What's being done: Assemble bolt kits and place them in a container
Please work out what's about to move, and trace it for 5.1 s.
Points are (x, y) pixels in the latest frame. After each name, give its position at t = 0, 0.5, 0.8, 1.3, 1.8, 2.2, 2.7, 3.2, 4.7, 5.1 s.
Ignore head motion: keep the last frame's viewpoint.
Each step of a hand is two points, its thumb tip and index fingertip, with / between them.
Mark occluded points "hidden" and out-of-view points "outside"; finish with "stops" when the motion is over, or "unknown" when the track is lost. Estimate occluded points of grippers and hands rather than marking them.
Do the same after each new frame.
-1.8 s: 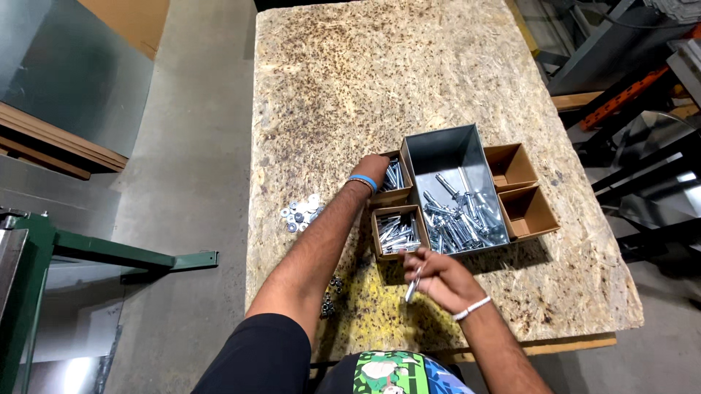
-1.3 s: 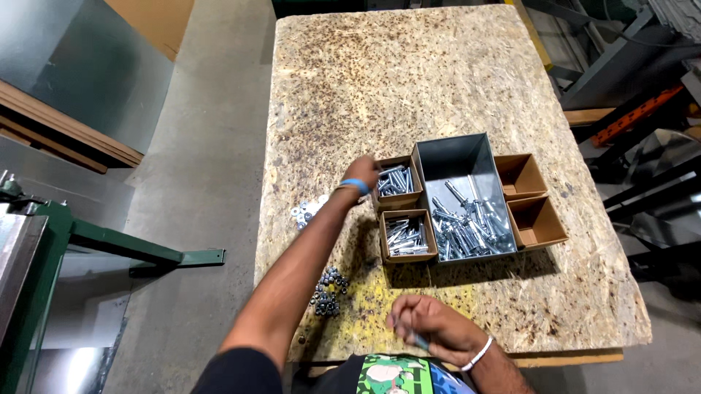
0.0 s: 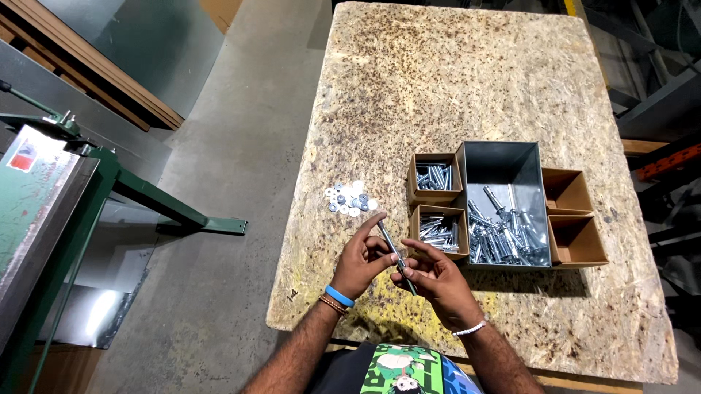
silver metal sleeve: (407, 280) (413, 282) (419, 278) (424, 278) (408, 282) (407, 281) (409, 281) (413, 278) hidden hidden
silver bolt: (388, 239) (409, 262) (422, 265) (423, 272) (407, 278) (406, 275) (408, 275) (411, 272) hidden hidden
left hand: (397, 256)/(385, 214) (372, 236)/(380, 246) (339, 207)/(327, 200) (373, 230)/(373, 226) (407, 273)/(405, 267) (369, 260)/(371, 256) (368, 274)/(362, 270) (409, 275)/(409, 268) (412, 279)/(423, 266) (411, 276)/(420, 272)
right hand: (403, 273)/(403, 241) (413, 269)/(408, 250) (424, 271)/(421, 259) (428, 271)/(426, 268) (411, 273)/(407, 271) (413, 274)/(409, 272) (418, 274)/(414, 271) (421, 267)/(417, 265) stops

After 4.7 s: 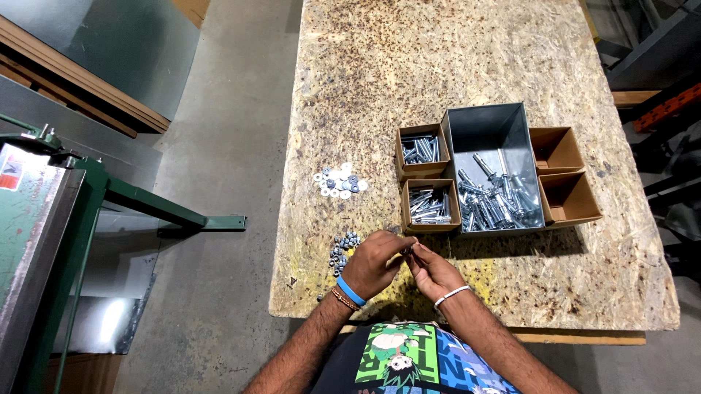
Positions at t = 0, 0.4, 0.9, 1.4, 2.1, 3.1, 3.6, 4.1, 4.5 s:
silver bolt: hidden hidden (407, 248) (404, 247) (463, 220) hidden hidden hidden hidden
flat metal washer: hidden hidden (407, 249) (404, 247) (475, 215) hidden hidden hidden hidden
steel hex nut: (406, 250) (406, 249) (406, 248) (404, 246) (478, 214) hidden hidden hidden hidden
silver metal sleeve: hidden hidden hidden hidden hidden hidden (424, 209) (431, 219) (438, 218)
left hand: (405, 255)/(415, 241) (405, 253)/(413, 248) (403, 252)/(406, 245) (408, 251)/(397, 247) (397, 248)/(405, 227) (370, 239)/(373, 218) (353, 202)/(350, 196) (417, 154)/(414, 155) (416, 152)/(415, 156)
right hand: (415, 243)/(413, 241) (416, 240)/(413, 240) (416, 241)/(413, 240) (416, 240)/(415, 241) (461, 208)/(470, 216) (437, 213)/(426, 202) (424, 214)/(426, 203) (429, 215)/(434, 203) (435, 216)/(437, 206)

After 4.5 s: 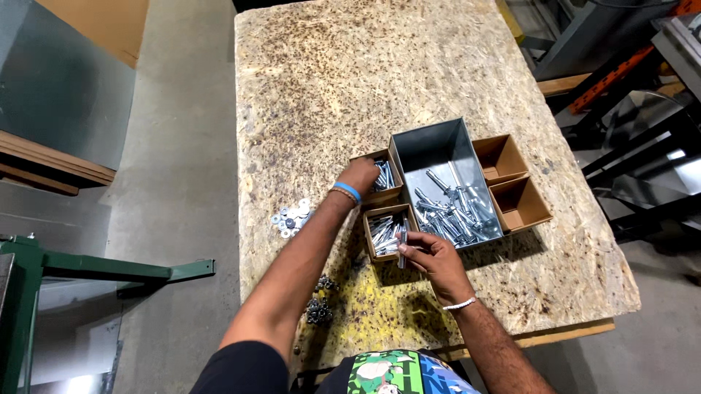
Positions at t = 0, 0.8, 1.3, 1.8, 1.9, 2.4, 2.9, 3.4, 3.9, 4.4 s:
silver metal sleeve: (402, 247) (354, 293) (357, 305) (362, 311) (367, 316) (386, 290) (397, 284) (393, 285) (380, 292) (382, 291)
silver bolt: hidden (336, 271) (317, 278) (350, 294) (358, 299) (385, 282) (396, 279) (392, 280) (378, 287) (379, 285)
left hand: (373, 175)/(373, 178) (351, 284)/(349, 283) (325, 284)/(300, 260) (346, 286)/(342, 277) (353, 289)/(354, 276) (315, 268)/(314, 267) (317, 231)/(307, 229) (355, 259)/(353, 252) (376, 291)/(372, 285) (339, 285)/(339, 283)
right hand: (398, 247)/(400, 234) (347, 294)/(343, 276) (352, 305)/(346, 289) (359, 309)/(354, 280) (359, 307)/(356, 276) (388, 286)/(383, 273) (402, 277)/(399, 270) (398, 276)/(396, 274) (380, 281)/(379, 280) (386, 281)/(383, 280)

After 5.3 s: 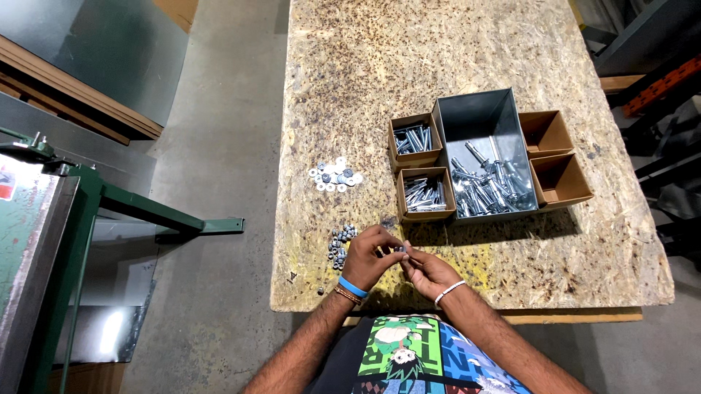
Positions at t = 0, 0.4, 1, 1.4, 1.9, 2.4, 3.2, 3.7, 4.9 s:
silver bolt: (402, 250) (402, 248) (403, 245) (404, 243) (405, 245) (446, 217) hidden hidden hidden
flat metal washer: (402, 250) (405, 250) (404, 246) (404, 244) (405, 245) (457, 213) hidden hidden hidden
steel hex nut: (399, 250) (402, 249) (404, 246) (405, 243) (404, 245) (462, 213) hidden hidden hidden
left hand: (404, 251)/(400, 245) (408, 253)/(399, 249) (414, 255)/(418, 247) (408, 252)/(409, 237) (406, 249)/(399, 247) (409, 244)/(406, 224) (355, 227)/(354, 219) (340, 221)/(339, 216) (408, 148)/(415, 146)
right hand: (408, 246)/(405, 246) (405, 247)/(404, 245) (413, 240)/(411, 240) (415, 238)/(412, 240) (413, 238)/(413, 241) (441, 213)/(452, 208) (473, 171)/(476, 167) (444, 192)/(446, 189) (439, 192)/(439, 181)

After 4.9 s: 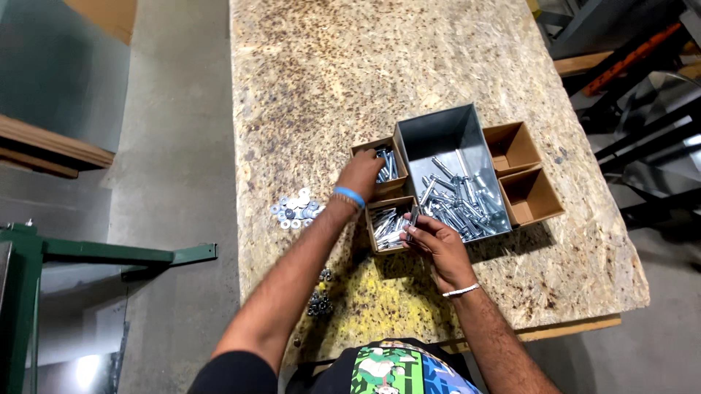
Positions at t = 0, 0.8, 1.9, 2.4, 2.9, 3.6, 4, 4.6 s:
silver metal sleeve: (413, 221) (403, 249) (372, 286) (380, 272) (385, 263) (380, 278) stops
silver bolt: hidden (373, 183) (367, 265) (380, 264) (383, 260) (378, 274) stops
left hand: (375, 172)/(381, 169) (376, 178)/(363, 159) (361, 264)/(364, 261) (293, 212)/(285, 209) (348, 240)/(350, 235) (376, 285)/(373, 278) (325, 275)/(324, 271) (349, 274)/(347, 266)
right hand: (410, 230)/(409, 215) (402, 247)/(402, 234) (368, 272)/(365, 250) (384, 261)/(381, 255) (392, 253)/(392, 258) (381, 264)/(382, 266) (384, 265)/(384, 267) (387, 264)/(386, 264)

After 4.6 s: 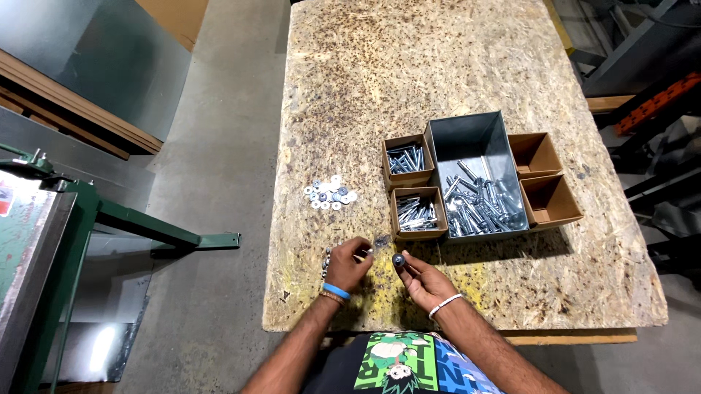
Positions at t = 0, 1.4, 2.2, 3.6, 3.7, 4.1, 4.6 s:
silver metal sleeve: (400, 265) hidden (404, 251) hidden hidden hidden hidden
steel hex nut: (367, 252) (394, 255) (393, 250) hidden hidden hidden hidden
silver metal sleeve: hidden hidden hidden (439, 207) (432, 213) (446, 224) (439, 227)
left hand: (370, 256)/(369, 248) (399, 260)/(399, 249) (396, 251)/(390, 252) (434, 209)/(435, 206) (427, 213)/(433, 206) (416, 165)/(411, 161) (413, 151)/(410, 150)
right hand: (406, 254)/(405, 255) (405, 250)/(403, 250) (410, 242)/(416, 248) (433, 209)/(432, 203) (439, 214)/(436, 210) (442, 222)/(444, 217) (441, 219)/(441, 210)

